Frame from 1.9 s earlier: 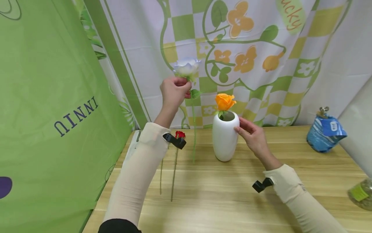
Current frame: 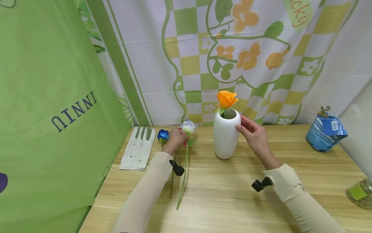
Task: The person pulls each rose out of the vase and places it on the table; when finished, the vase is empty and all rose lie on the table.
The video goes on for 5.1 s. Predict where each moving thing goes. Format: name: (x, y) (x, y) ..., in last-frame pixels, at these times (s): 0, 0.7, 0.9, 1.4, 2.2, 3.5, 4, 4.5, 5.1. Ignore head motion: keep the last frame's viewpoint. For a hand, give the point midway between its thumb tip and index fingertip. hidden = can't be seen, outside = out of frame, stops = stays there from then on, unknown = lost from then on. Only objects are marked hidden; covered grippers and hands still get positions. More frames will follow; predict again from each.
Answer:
orange rose: (227, 100) (227, 100) (227, 100) (227, 100) (227, 100) (227, 100) (227, 99) (229, 94) (230, 91)
left hand: (190, 138) (188, 141) (188, 142) (185, 143) (184, 140) (220, 109) (225, 109) (227, 105) (228, 102)

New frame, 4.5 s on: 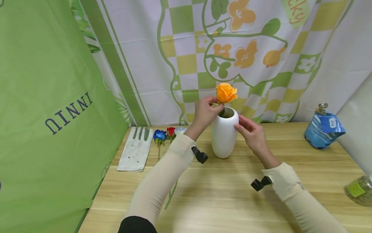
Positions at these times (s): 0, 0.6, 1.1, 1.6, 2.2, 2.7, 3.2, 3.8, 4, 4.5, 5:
orange rose: (226, 93) (228, 90) (230, 87) (229, 80) (229, 70) (229, 61) (230, 51) (238, 25) (235, 17) (226, 11) (201, 28)
left hand: (224, 104) (226, 101) (227, 99) (226, 93) (227, 85) (227, 77) (228, 68) (232, 49) (231, 44) (222, 37) (202, 48)

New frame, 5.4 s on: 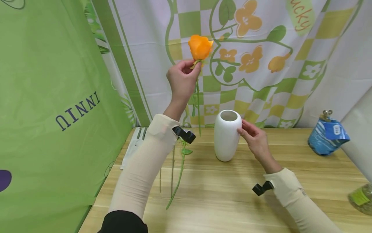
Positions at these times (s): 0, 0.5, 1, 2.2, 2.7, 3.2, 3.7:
orange rose: (201, 48) (198, 77) (197, 108) (196, 134) (197, 135) (197, 135) hidden
left hand: (202, 65) (199, 89) (198, 118) (198, 139) stops

